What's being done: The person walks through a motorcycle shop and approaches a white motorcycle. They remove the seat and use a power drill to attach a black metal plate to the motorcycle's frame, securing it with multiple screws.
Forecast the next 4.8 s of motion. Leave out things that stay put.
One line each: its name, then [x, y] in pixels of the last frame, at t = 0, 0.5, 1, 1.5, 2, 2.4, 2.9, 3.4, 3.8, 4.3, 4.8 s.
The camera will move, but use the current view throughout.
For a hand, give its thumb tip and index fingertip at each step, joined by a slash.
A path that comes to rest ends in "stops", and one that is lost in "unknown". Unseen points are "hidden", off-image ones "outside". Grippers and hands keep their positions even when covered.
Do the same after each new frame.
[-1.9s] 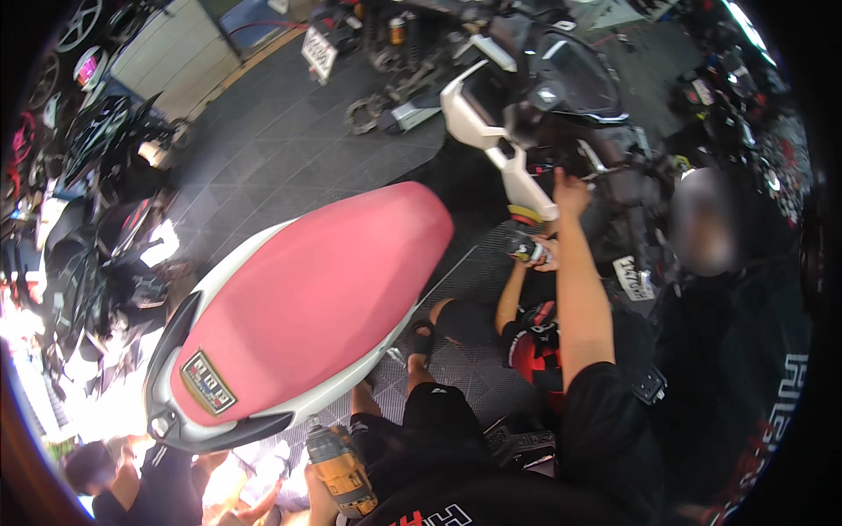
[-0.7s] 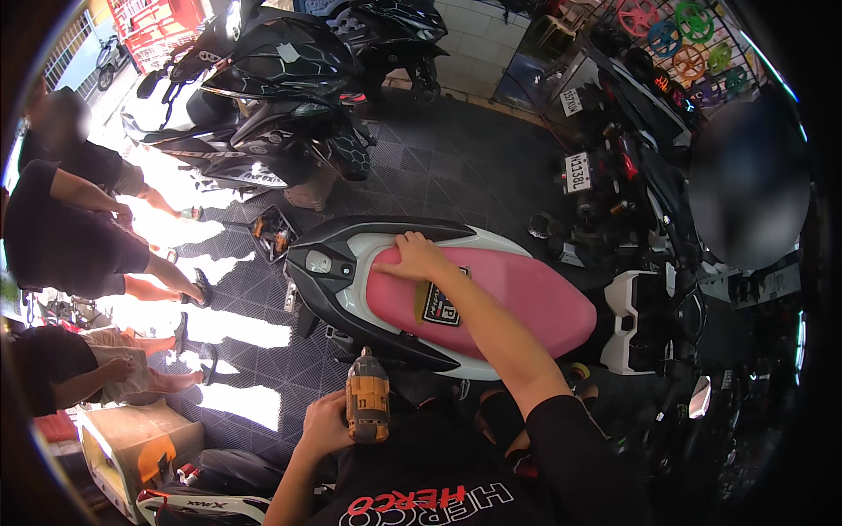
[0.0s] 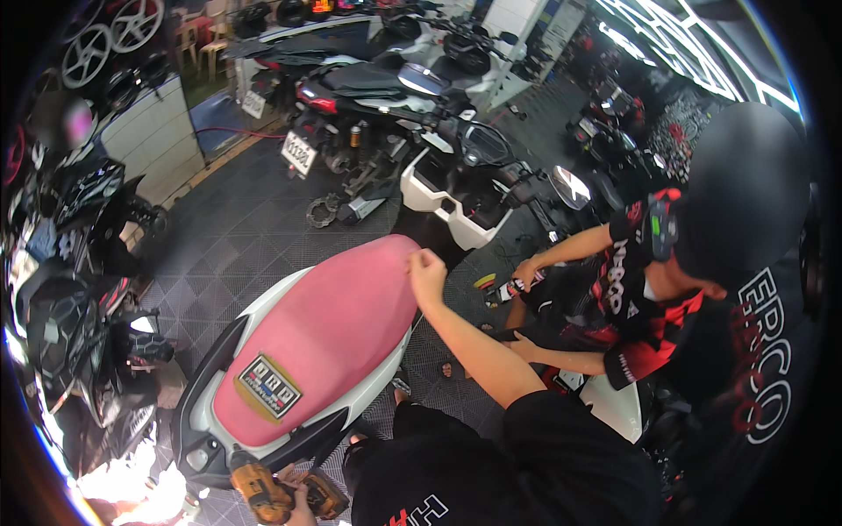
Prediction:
orange cordless impact driver: [267, 490] [230, 451] [232, 465] [220, 447] [202, 469] [172, 379] [258, 326] [231, 394] [249, 400] [322, 345] [391, 322]
pink motorcycle seat: [322, 335] [322, 335] [322, 335] [332, 338] [329, 334] [324, 291] [414, 149] [466, 152] [470, 154] [456, 161] [456, 161]
left hand: [300, 481]/[288, 472] [262, 432]/[258, 430] [240, 439]/[239, 438] [232, 438]/[233, 437] [234, 472]/[230, 469] [236, 409]/[206, 368] [328, 359]/[298, 327] [280, 416]/[285, 412] [291, 423]/[294, 420] [354, 389]/[320, 383] [237, 356]/[234, 344]
right hand: [410, 254]/[404, 260] [477, 225]/[479, 227] [474, 218]/[485, 221] [480, 216]/[491, 219] [473, 226]/[479, 229] [414, 340]/[414, 282] [473, 199]/[494, 156] [511, 159]/[521, 155] [495, 157]/[537, 135] [315, 380]/[298, 365] [377, 366]/[353, 348]

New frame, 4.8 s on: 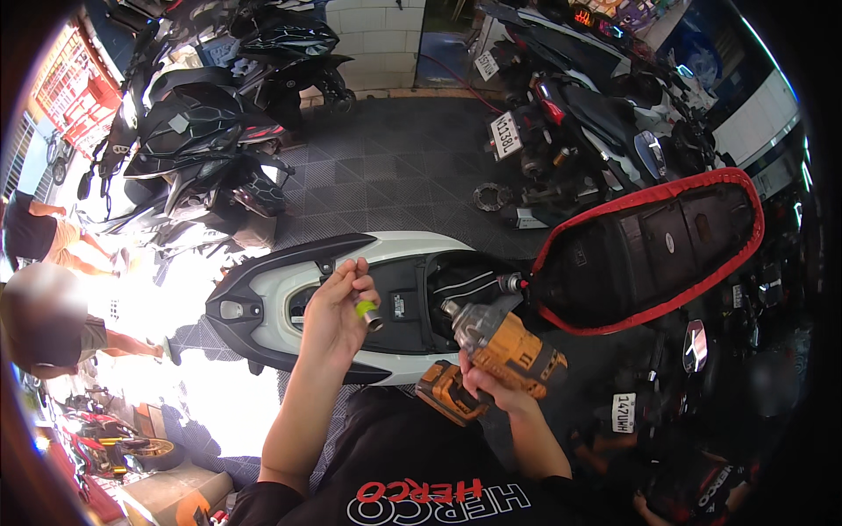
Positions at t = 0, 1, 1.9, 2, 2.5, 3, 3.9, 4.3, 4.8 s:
orange cordless impact driver: [507, 351] [464, 394] [482, 356] [475, 345] [467, 332] [441, 313] [377, 243] [374, 235] [360, 246]
metal socket with green band: [368, 313] [393, 326] [380, 308] [378, 302] [378, 299] [362, 299] [335, 268] [337, 262] [328, 266]
left hand: [355, 273]/[360, 261] [366, 273]/[374, 269] [369, 309]/[391, 285] [366, 303]/[388, 280] [370, 299]/[392, 284] [362, 305]/[377, 288] [342, 249]/[357, 238] [344, 265]/[376, 257] [324, 260]/[363, 247]
right hand: [463, 376]/[458, 345] [428, 400]/[433, 362] [434, 381]/[430, 352] [435, 372]/[427, 341] [435, 368]/[429, 338] [416, 346]/[404, 322] [367, 273]/[369, 257] [364, 261]/[367, 260] [361, 268]/[361, 258]

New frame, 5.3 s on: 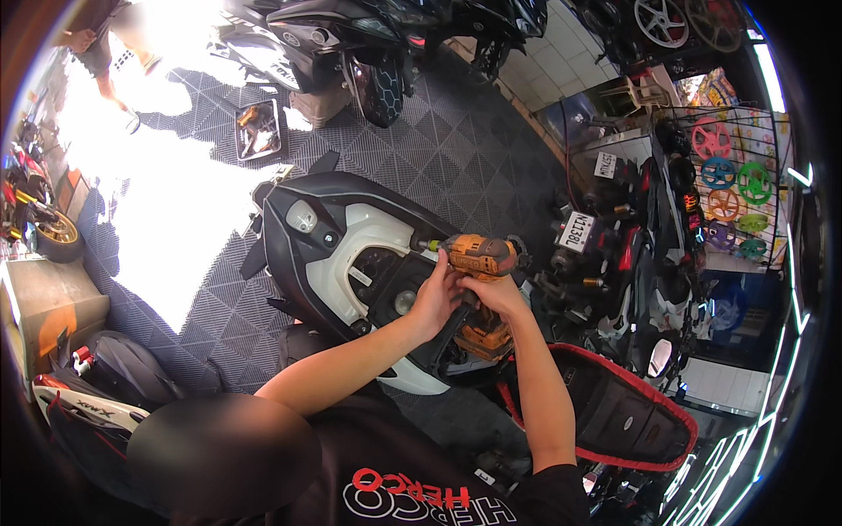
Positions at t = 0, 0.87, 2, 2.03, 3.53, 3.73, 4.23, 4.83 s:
orange cordless impact driver: [480, 259] [484, 257] [480, 253] [479, 253] [514, 339] [502, 371] [489, 397] [486, 394]
metal socket with green band: [428, 245] [435, 248] [429, 242] [429, 243] [477, 299] [469, 329] [470, 364] [465, 361]
small metal bolt: hidden hidden hidden hidden [420, 244] [416, 242] [415, 285] [410, 284]
left hand: [441, 249]/[467, 262] [448, 238]/[473, 250] [445, 244]/[475, 255] [446, 244]/[476, 256] [419, 248]/[413, 243] [416, 244]/[406, 239] [422, 284]/[411, 278] [407, 290]/[402, 285]
right hand: [461, 278]/[460, 269] [465, 279]/[464, 257] [461, 279]/[461, 262] [462, 279]/[461, 263] [489, 351]/[488, 341] [477, 381]/[479, 373] [470, 406]/[474, 396] [466, 402]/[469, 394]

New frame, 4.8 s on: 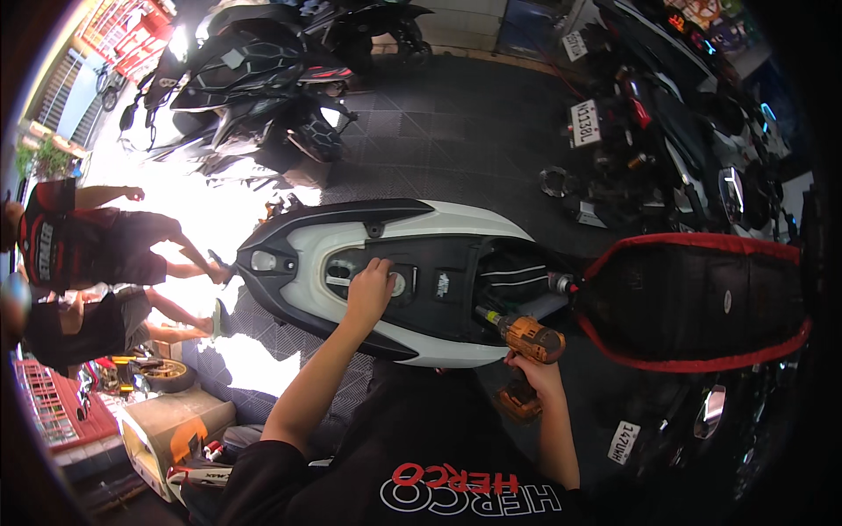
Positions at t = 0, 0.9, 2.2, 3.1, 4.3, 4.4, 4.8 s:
orange cordless impact driver: [530, 341] [318, 257] [411, 290] [315, 260] [452, 315] [463, 325] [501, 353]
metal socket with green band: [488, 314] [288, 266] [357, 278] [283, 266] [396, 298] [410, 307] [459, 331]
left hand: [390, 274]/[385, 272] [257, 257]/[249, 258] [300, 270]/[298, 267] [282, 283]/[272, 277] [297, 267]/[293, 264] [297, 266]/[292, 263] [286, 266]/[284, 261]
right hand: [509, 357]/[511, 348] [312, 283]/[315, 255] [389, 316]/[399, 289] [309, 288]/[320, 264] [427, 342]/[443, 313] [439, 350]/[455, 323] [479, 369]/[492, 348]

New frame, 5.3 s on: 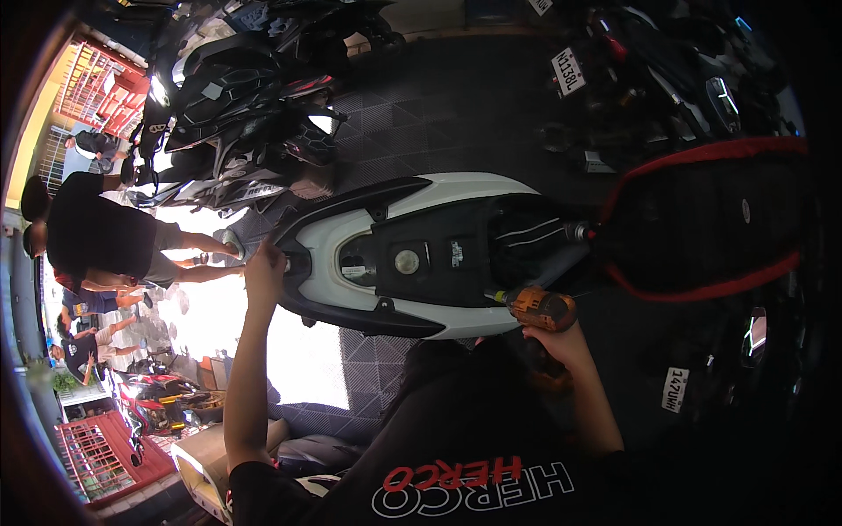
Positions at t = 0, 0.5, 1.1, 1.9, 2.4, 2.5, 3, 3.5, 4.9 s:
orange cordless impact driver: [541, 310] [539, 313] [541, 326] [424, 317] [407, 306] [421, 298] [423, 311] [423, 315] [489, 305]
metal socket with green band: [497, 296] [494, 298] [503, 306] [382, 307] [383, 304] [383, 304] [381, 307] [378, 308] [436, 294]
small metal bolt: [280, 254] [330, 248] hidden hidden hidden hidden hidden hidden hidden
left hand: [283, 256]/[278, 253] [333, 252]/[333, 246] [383, 296]/[383, 288] [282, 266]/[255, 267] [281, 268]/[255, 269] [282, 267]/[255, 268] [280, 269]/[253, 271] [281, 265]/[255, 266] [393, 299]/[390, 299]
right hand: [523, 330]/[532, 309] [521, 333]/[532, 311] [522, 342]/[534, 323] [427, 341]/[413, 303] [415, 320]/[398, 295] [419, 325]/[409, 294] [426, 323]/[405, 297] [415, 331]/[411, 303] [477, 331]/[481, 292]

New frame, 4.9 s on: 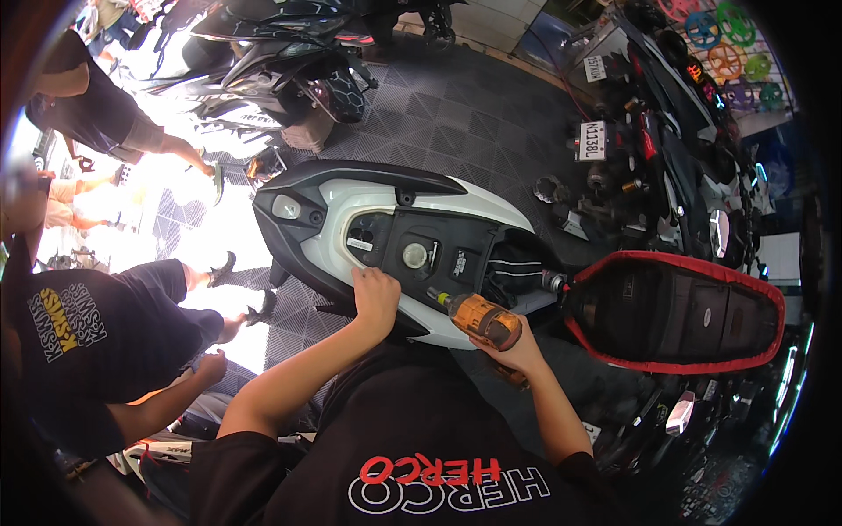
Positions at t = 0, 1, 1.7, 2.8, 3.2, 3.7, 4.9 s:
orange cordless impact driver: [484, 322] [511, 352] [516, 315] [510, 282] [530, 275] [530, 275] hidden
metal socket with green band: [439, 297] [491, 324] [521, 289] [490, 253] [542, 322] [635, 480] hidden
black U-shaped grab rail: [286, 208] [286, 208] [272, 205] [215, 286] [637, 394] [621, 511] outside
small metal bolt: [370, 272] [420, 256] hidden hidden hidden hidden hidden
left hand: [382, 286]/[378, 286] [415, 264]/[406, 255] [272, 210]/[237, 193] [156, 336]/[197, 301] [477, 449]/[485, 381] [628, 505]/[619, 477] outside
right hand: [470, 344]/[481, 308] [498, 368]/[511, 344] [510, 332]/[526, 308] [509, 275]/[511, 259] [668, 407]/[689, 391] [593, 505]/[617, 494] outside

